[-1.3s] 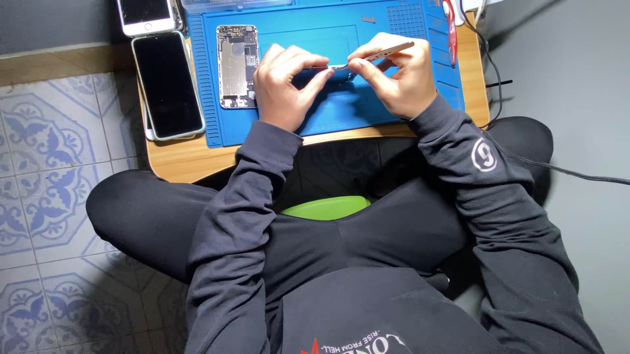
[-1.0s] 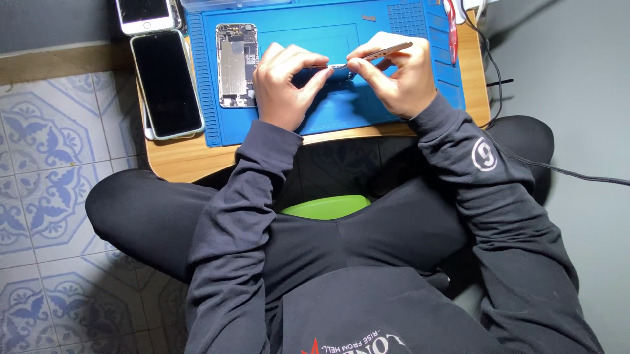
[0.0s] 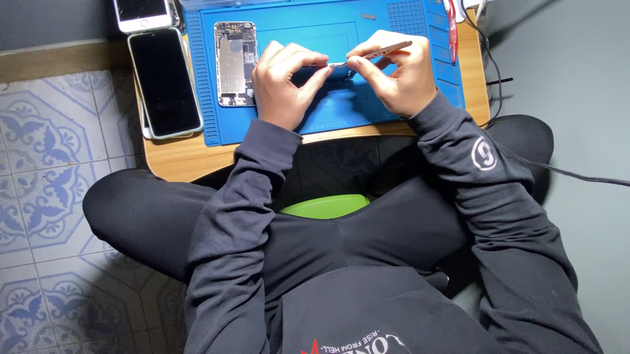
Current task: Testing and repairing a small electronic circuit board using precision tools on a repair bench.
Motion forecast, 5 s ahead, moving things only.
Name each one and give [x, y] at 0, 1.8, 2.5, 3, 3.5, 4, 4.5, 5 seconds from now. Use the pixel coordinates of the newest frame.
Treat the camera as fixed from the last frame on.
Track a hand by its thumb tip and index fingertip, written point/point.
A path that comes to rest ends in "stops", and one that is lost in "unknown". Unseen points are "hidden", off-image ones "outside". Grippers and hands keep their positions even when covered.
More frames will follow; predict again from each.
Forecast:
metal tweezers: [379, 52] hidden [406, 28] stops
blue precision screwdriver: hidden hidden hidden hidden hidden [378, 29] [381, 16] [355, 36]
right hand: [348, 57]/[348, 58] [415, 14]/[427, 3] unknown

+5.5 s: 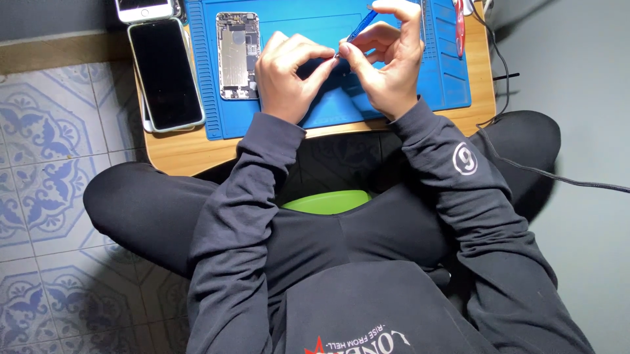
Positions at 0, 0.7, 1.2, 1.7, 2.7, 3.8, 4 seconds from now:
blue precision screwdriver: [361, 27] [365, 25] [366, 25] [367, 25] [355, 31] [341, 29] [346, 29]
right hand: [341, 44]/[374, 12] [342, 42]/[379, 12] [342, 42]/[380, 14] [343, 42]/[381, 15] [341, 47]/[366, 14] [340, 22]/[344, 17] [340, 20]/[350, 15]

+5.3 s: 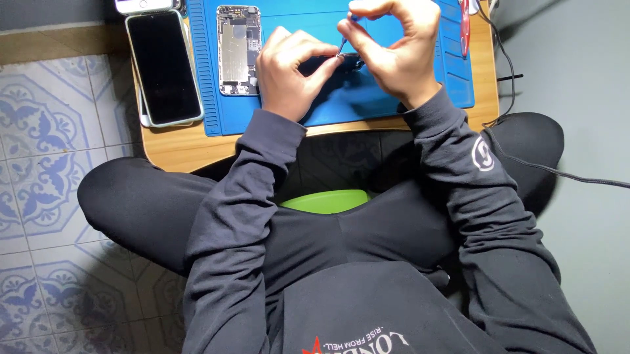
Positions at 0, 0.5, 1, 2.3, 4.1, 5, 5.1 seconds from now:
blue precision screwdriver: [350, 24] [346, 22] [350, 24] hidden hidden hidden outside
left hand: [342, 52]/[334, 52] [341, 51]/[334, 54] [337, 52]/[336, 54] [339, 51]/[333, 54] [353, 46]/[337, 44] [338, 56]/[323, 43] [346, 47]/[330, 43]
right hand: [342, 19]/[353, 13] [337, 23]/[343, 12] [338, 27]/[350, 15] [414, 3]/[406, 15] outside unknown

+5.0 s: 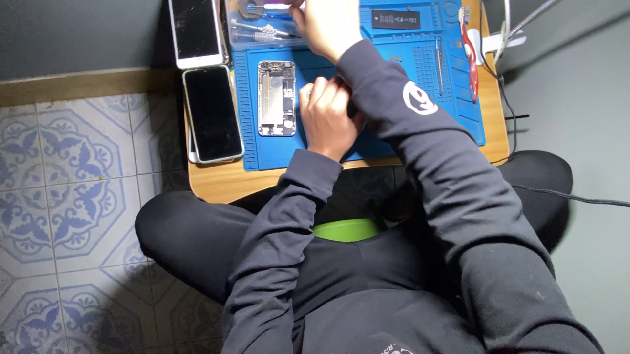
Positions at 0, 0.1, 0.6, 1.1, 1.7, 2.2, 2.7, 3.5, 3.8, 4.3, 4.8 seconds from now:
metal tweezers: [439, 67] [439, 67] [431, 61] [424, 55] [450, 23] hidden hidden [423, 67] [421, 68] [419, 96] [416, 104]
left hand: [359, 102]/[346, 92] [366, 96]/[353, 93] [374, 92]/[357, 94] [374, 93]/[357, 97] [374, 94]/[355, 100] [374, 95]/[355, 98] [373, 94]/[355, 99] [368, 90]/[366, 90] [369, 91]/[366, 91] stops

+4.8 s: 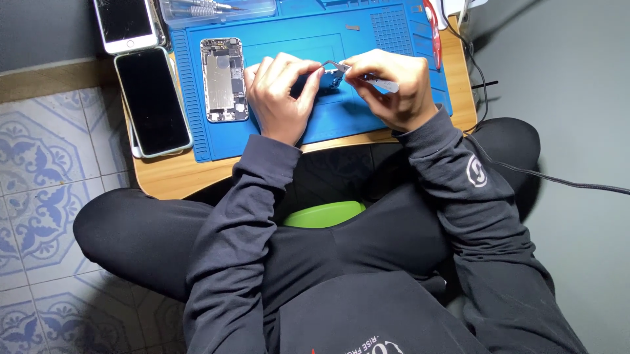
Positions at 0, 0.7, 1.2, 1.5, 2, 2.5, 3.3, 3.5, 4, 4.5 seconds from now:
metal tweezers: [366, 76] [368, 70] [383, 52] [375, 56] [373, 58] [371, 58] [381, 48] [407, 28] hidden hidden
left hand: [321, 65]/[318, 70] [322, 65]/[318, 68] [334, 69]/[321, 70] [332, 68]/[320, 74] [333, 68]/[321, 73] [333, 69]/[320, 73] [334, 69]/[319, 73] stops
right hand: [349, 77]/[346, 75] [346, 73]/[348, 66] [364, 48]/[362, 58] [359, 54]/[357, 62] [357, 54]/[356, 63] [358, 54]/[356, 61] [373, 40]/[368, 51] [394, 19]/[395, 23] [410, 23]/[411, 32] [405, 32]/[403, 19]

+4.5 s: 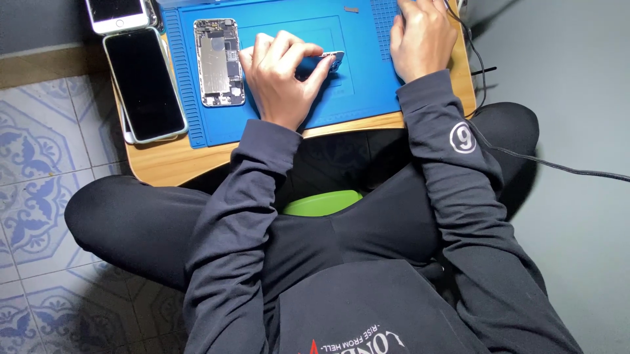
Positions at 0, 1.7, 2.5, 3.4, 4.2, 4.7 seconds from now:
right hand: [401, 15]/[399, 1] outside [350, 34]/outside [333, 39]/[364, 4] stops

